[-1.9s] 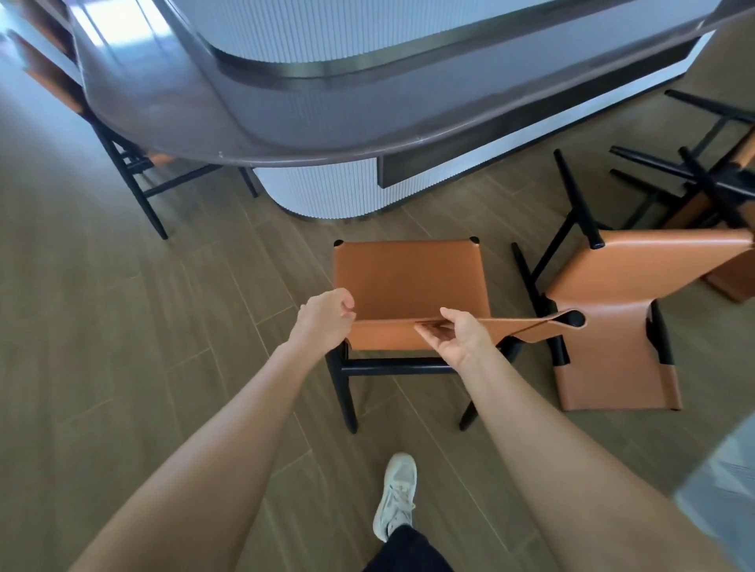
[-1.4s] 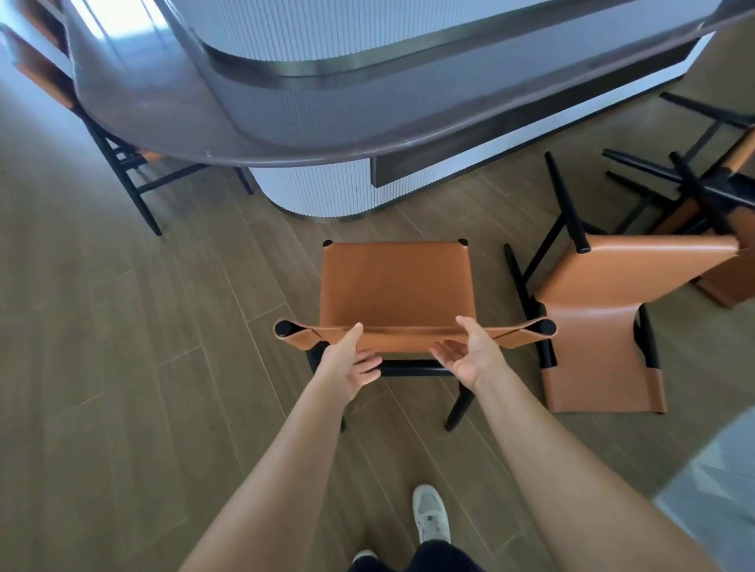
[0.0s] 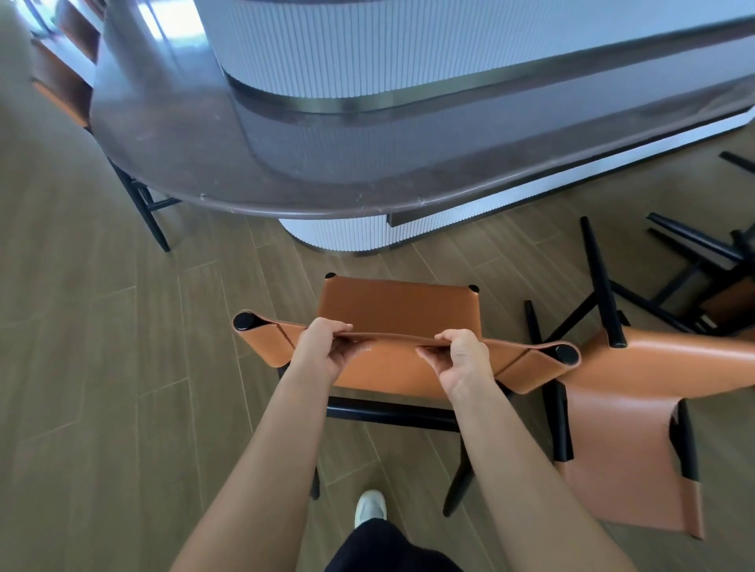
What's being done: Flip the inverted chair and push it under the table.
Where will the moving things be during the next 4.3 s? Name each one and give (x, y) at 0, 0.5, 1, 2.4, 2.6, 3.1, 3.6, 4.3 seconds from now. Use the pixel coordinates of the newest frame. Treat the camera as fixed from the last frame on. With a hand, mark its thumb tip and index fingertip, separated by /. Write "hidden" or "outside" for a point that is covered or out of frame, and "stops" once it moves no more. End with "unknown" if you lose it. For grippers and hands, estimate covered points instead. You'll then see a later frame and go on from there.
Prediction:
tan leather chair with black legs: (398, 360) (400, 324) (403, 298) (404, 237) (402, 238) (404, 241) stops
left hand: (355, 332)/(355, 326) (364, 270)/(365, 265) (368, 224)/(369, 220) (378, 175)/(378, 168) (375, 175)/(379, 169) (376, 177)/(379, 182) (376, 186)/(377, 187) (378, 191)/(377, 190)
right hand: (431, 340)/(437, 332) (436, 282)/(438, 276) (439, 234)/(441, 229) (435, 166)/(438, 165) (436, 165)/(436, 168) (438, 169)/(434, 173) (443, 173)/(438, 181) (438, 182)/(436, 187)

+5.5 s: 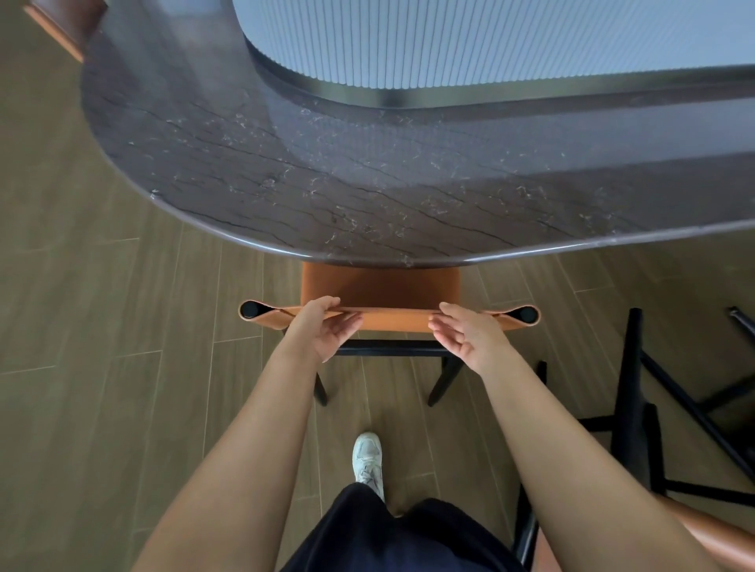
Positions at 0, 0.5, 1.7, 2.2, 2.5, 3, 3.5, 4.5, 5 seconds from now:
tan leather chair with black legs: (387, 316) (393, 276) stops
left hand: (344, 305)/(344, 304) (357, 360)/(370, 345) outside outside outside outside outside outside outside
right hand: (437, 309)/(438, 312) (515, 354)/(494, 354) outside outside outside outside outside outside outside

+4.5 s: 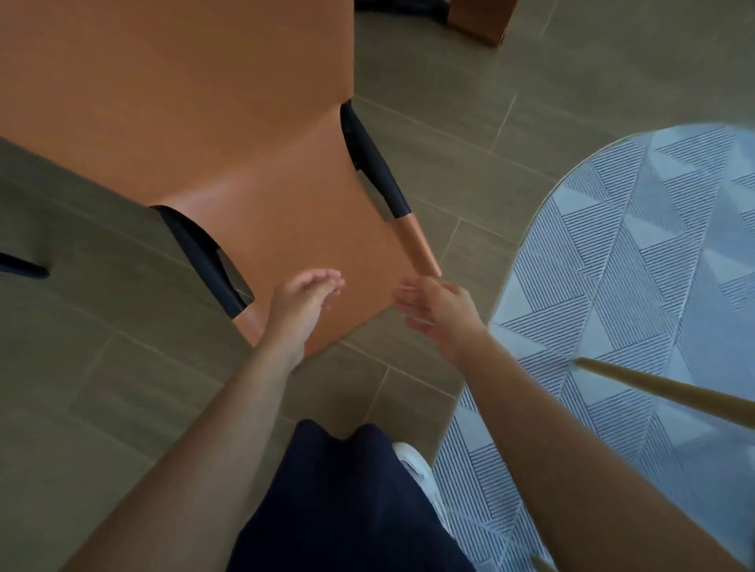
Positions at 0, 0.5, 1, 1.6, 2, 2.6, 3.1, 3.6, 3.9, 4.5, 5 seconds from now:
tan leather chair with black legs: (254, 165) (254, 165) (254, 165) (254, 165) (254, 171) (257, 182) (261, 186) (183, 108) outside outside outside
left hand: (334, 281)/(341, 277) (365, 280)/(368, 279) (348, 299)/(355, 290) (340, 327)/(342, 303) (341, 338)/(345, 307) (330, 339)/(347, 308) (325, 363)/(323, 322) (282, 374)/(286, 314) (178, 343)/(195, 265) unknown
right hand: (412, 281)/(399, 281) (387, 274)/(376, 275) (374, 290)/(363, 291) (382, 311)/(378, 310) (376, 309)/(372, 309) (370, 318)/(363, 311) (367, 322)/(362, 323) (354, 318)/(344, 312) (292, 281)/(276, 268) unknown

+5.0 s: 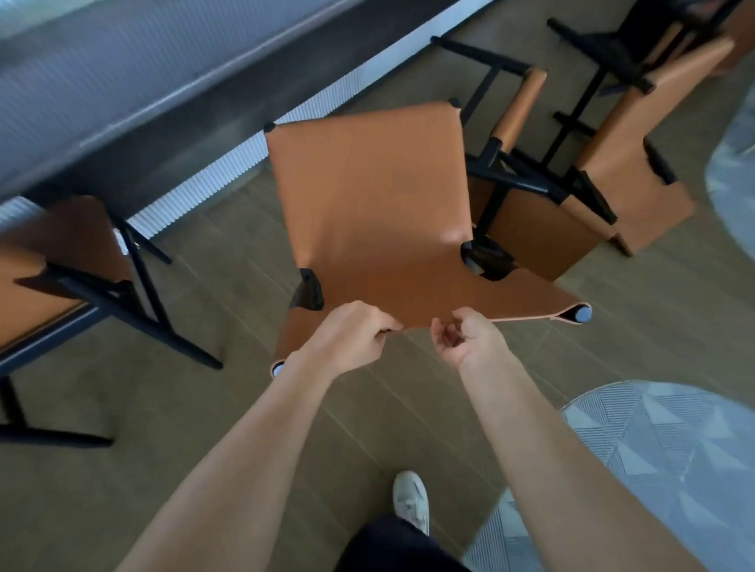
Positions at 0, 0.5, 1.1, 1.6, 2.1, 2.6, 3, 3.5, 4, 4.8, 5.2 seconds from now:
tan leather chair with black legs: (383, 259) (385, 254) (383, 257) (377, 266) (363, 290) (325, 285) (287, 270) (291, 242) (316, 214) stops
left hand: (376, 329)/(400, 320) (380, 333)/(398, 323) (356, 339)/(376, 363) (338, 352)/(323, 341) (306, 379)/(294, 366) (248, 376)/(243, 361) (218, 354)/(216, 344) (261, 266)/(258, 266) (292, 240)/(278, 240) stops
right hand: (444, 309)/(444, 315) (443, 315)/(443, 320) (457, 311)/(452, 320) (457, 327)/(466, 311) (442, 326)/(450, 312) (379, 294)/(387, 270) (344, 268)/(351, 246) (371, 200)/(385, 191) (389, 182)/(393, 170) (388, 181)/(392, 167) (387, 182)/(391, 177)

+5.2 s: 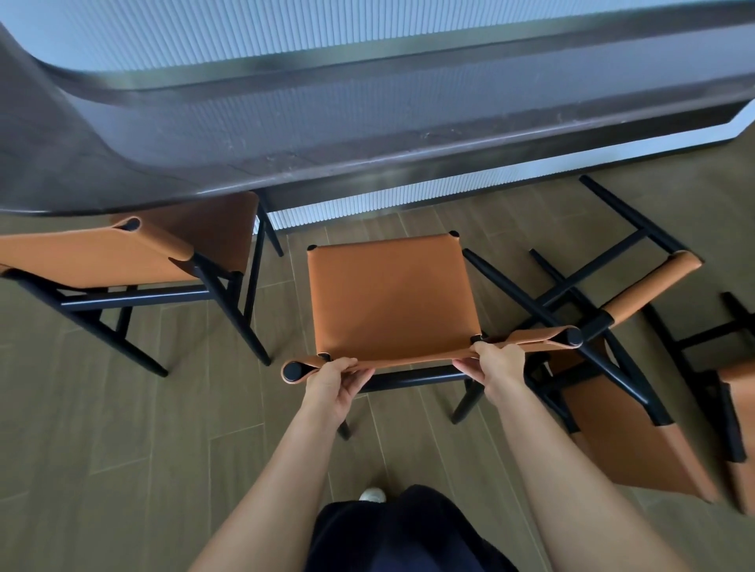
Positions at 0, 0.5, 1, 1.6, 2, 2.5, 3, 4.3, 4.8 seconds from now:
tan leather chair with black legs: (399, 340) (407, 339) (413, 334) (406, 295) (397, 260) (395, 236) (392, 208) (355, 219) (353, 214)
left hand: (359, 366)/(350, 359) (352, 364)/(355, 361) (357, 356)/(359, 349) (353, 282)/(359, 276) (346, 229)/(350, 227) (339, 186)/(343, 183) (335, 149)/(339, 141) (300, 206)/(297, 200) (299, 193)/(299, 195)
right hand: (471, 348)/(478, 344) (470, 340)/(474, 347) (469, 329)/(469, 328) (460, 260)/(465, 260) (461, 219)/(464, 216) (451, 182)/(452, 183) (443, 147)/(446, 155) (392, 181)/(392, 181) (395, 177)/(395, 179)

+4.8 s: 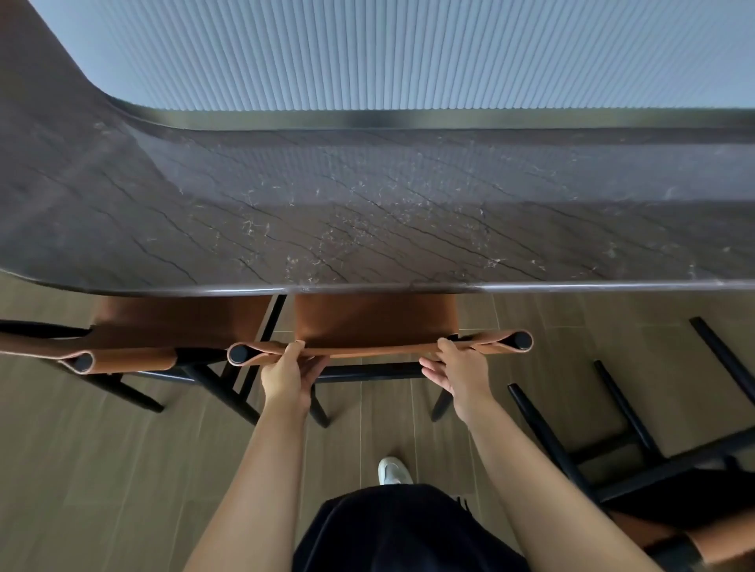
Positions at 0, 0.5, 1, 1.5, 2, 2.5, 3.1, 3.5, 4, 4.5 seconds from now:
tan leather chair with black legs: (377, 347) (406, 340) stops
left hand: (305, 344)/(304, 347) (313, 393)/(316, 379) (445, 521)/(457, 509) outside outside outside outside outside outside outside
right hand: (437, 344)/(437, 347) (478, 437)/(466, 427) outside outside outside outside outside unknown

